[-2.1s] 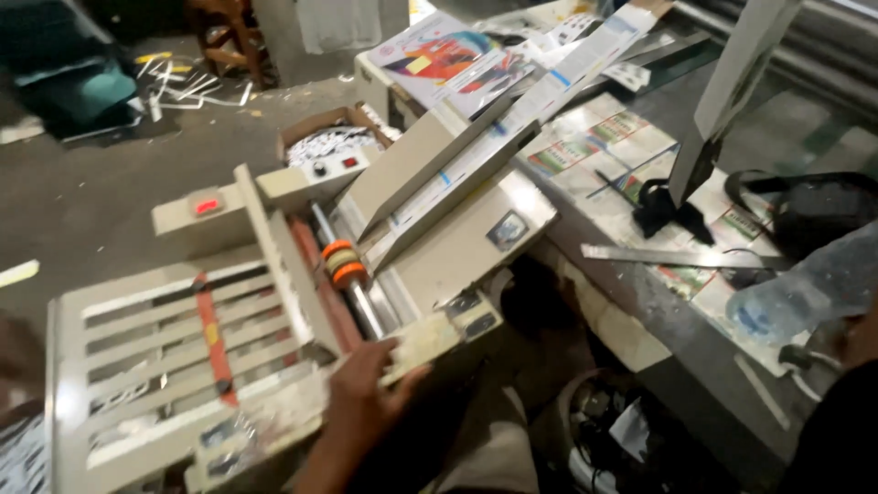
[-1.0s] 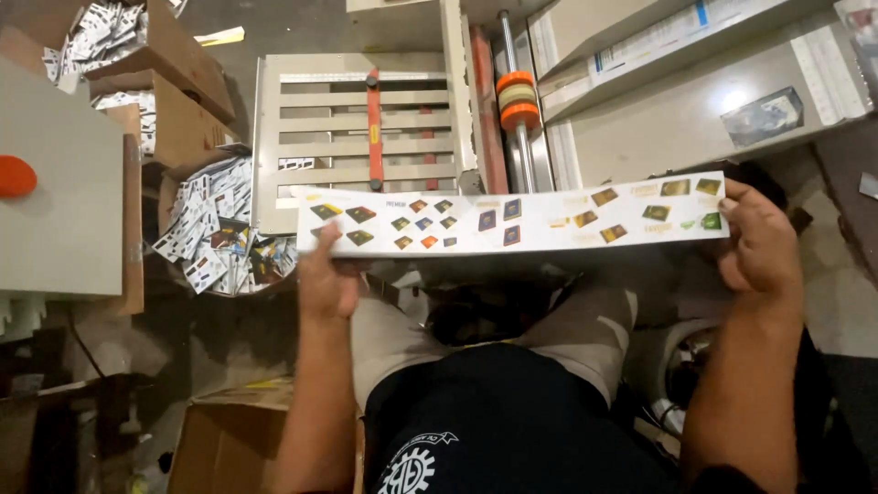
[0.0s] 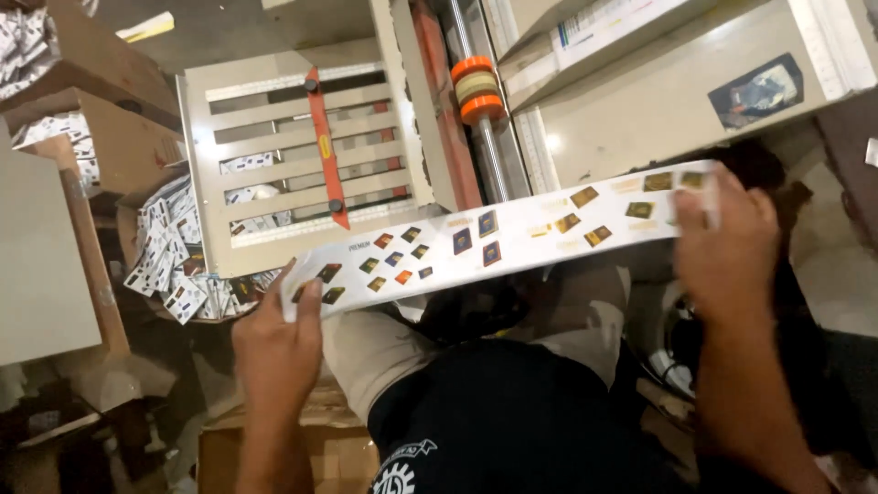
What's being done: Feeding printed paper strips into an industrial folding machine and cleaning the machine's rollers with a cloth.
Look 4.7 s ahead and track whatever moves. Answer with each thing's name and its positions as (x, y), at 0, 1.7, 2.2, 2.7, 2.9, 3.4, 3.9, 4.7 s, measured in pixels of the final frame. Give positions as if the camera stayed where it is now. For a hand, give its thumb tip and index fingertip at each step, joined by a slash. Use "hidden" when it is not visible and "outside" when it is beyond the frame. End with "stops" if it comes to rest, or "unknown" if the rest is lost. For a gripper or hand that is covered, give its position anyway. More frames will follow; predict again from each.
stack of long printed paper strips: (505, 236) outside hidden (142, 21) (192, 27) (483, 229) (500, 229) (492, 208)
right hand: (687, 198)/(711, 174) outside unknown

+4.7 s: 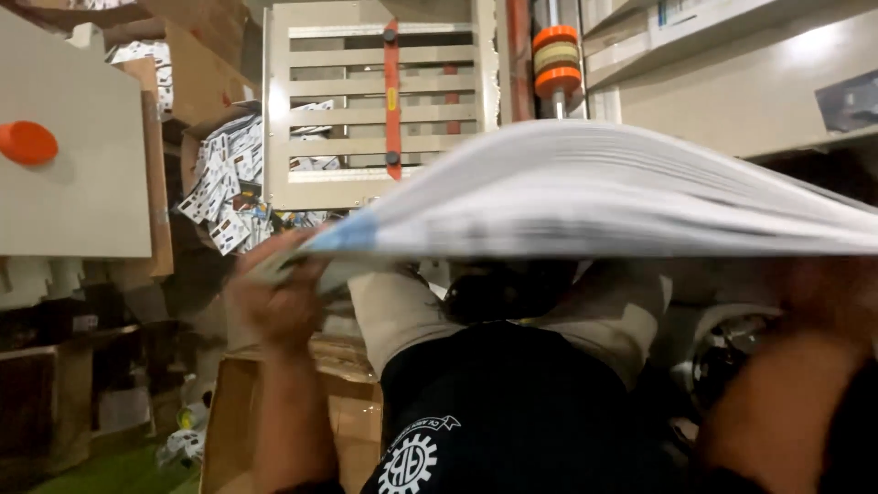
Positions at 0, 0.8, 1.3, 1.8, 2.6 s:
stack of long printed paper strips: (590, 192) (556, 186) (574, 186) (564, 205) (562, 239)
left hand: (327, 262)/(300, 241) (362, 232)/(330, 170) (373, 230)/(348, 199) (356, 246)/(324, 185) (303, 235)/(336, 229)

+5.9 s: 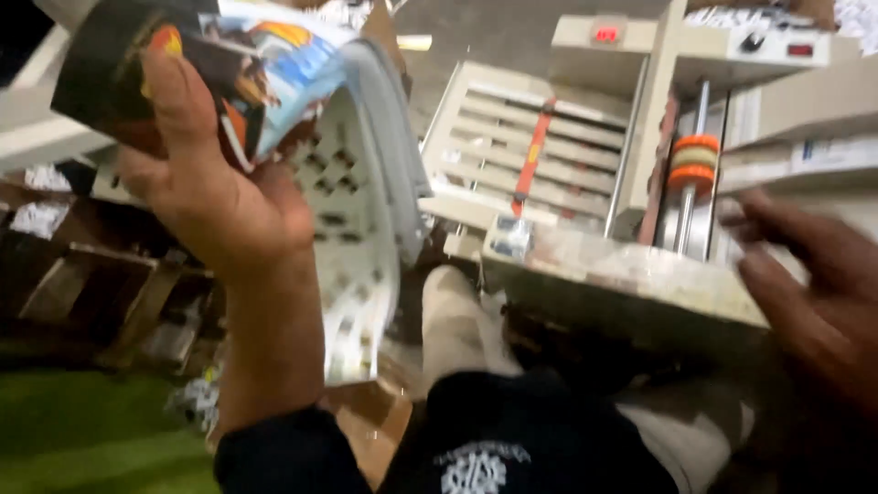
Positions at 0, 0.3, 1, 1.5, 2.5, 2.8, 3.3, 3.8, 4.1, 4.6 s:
stack of long printed paper strips: (359, 165) (408, 104) (765, 223) outside (681, 287) (661, 291) (646, 280) (646, 298) (643, 301) (658, 293)
left hand: (164, 85)/(166, 63) (273, 110)/(298, 100) (589, 270)/(588, 100) (596, 285)/(621, 266) (560, 265)/(558, 243) (560, 277)/(558, 237) (538, 275)/(544, 234) (444, 258)/(450, 192) (478, 264)/(472, 200) (475, 245)/(469, 218)
right hand: (751, 269)/(754, 199) (441, 194)/(476, 18) unknown

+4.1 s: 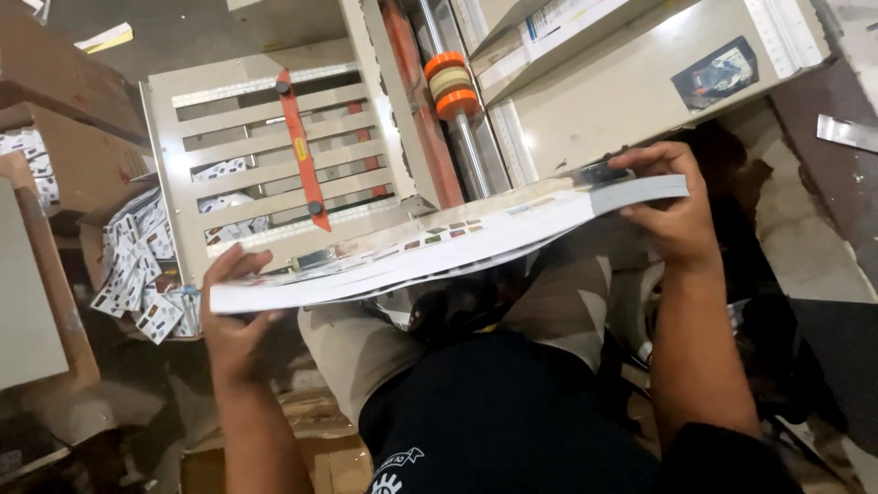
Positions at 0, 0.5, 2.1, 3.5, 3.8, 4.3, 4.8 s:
stack of long printed paper strips: (453, 247) (463, 227) (494, 219) (468, 246) (462, 248) (489, 241) (498, 242)
left hand: (287, 313)/(240, 247) (272, 293)/(247, 271) (269, 314)/(251, 291) (260, 318)/(302, 302) (259, 316)/(298, 298) (276, 315)/(313, 296) (282, 319)/(317, 302)
right hand: (621, 217)/(647, 158) (638, 196)/(655, 164) (705, 178)/(714, 200) (640, 212)/(625, 227) (641, 214)/(618, 225) (656, 207)/(663, 222) (637, 221)/(628, 232)

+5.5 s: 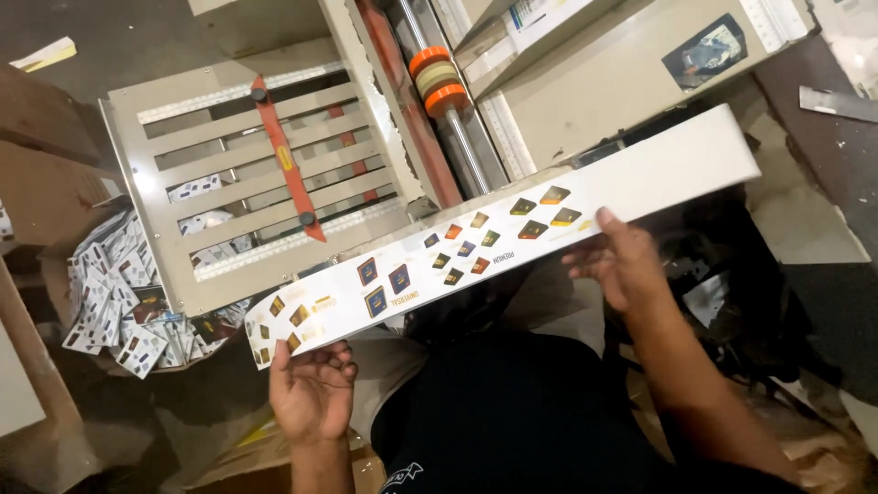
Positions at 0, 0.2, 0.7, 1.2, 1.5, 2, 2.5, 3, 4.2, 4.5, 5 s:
stack of long printed paper strips: (501, 236) (483, 246) (490, 238) (480, 237) (513, 214) (500, 188) (457, 204) (454, 201) (465, 257) (461, 261) (622, 109)
left hand: (279, 346)/(313, 326) (275, 345)/(313, 320) (282, 342)/(317, 325) (285, 338)/(323, 321) (335, 301)/(316, 296) (363, 246)/(349, 223) (381, 248)/(359, 232) (354, 256)/(320, 244) (329, 302)/(325, 308) (329, 325)/(326, 326) (407, 192)/(381, 186)
right hand: (605, 217)/(582, 227) (576, 227)/(574, 240) (575, 226)/(546, 238) (561, 236)/(553, 235) (593, 225)/(617, 188) (622, 168)/(617, 227) (578, 183)/(565, 128) (562, 171)/(577, 151) (555, 266)/(543, 264) (552, 238)/(551, 245) (858, 104)/outside

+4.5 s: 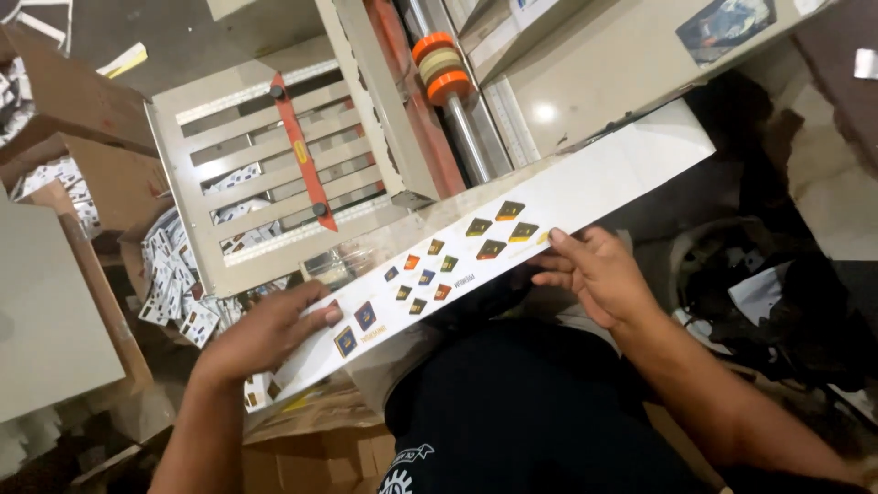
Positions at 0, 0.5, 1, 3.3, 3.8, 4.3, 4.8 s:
stack of long printed paper strips: (473, 254) (644, 80) outside outside stops
black cloth: hidden hidden outside outside outside outside (414, 286)
left hand: (332, 317)/(331, 317) (377, 193)/(359, 186) outside (352, 343)/(335, 349) unknown
right hand: (558, 232)/(558, 239) outside outside unknown

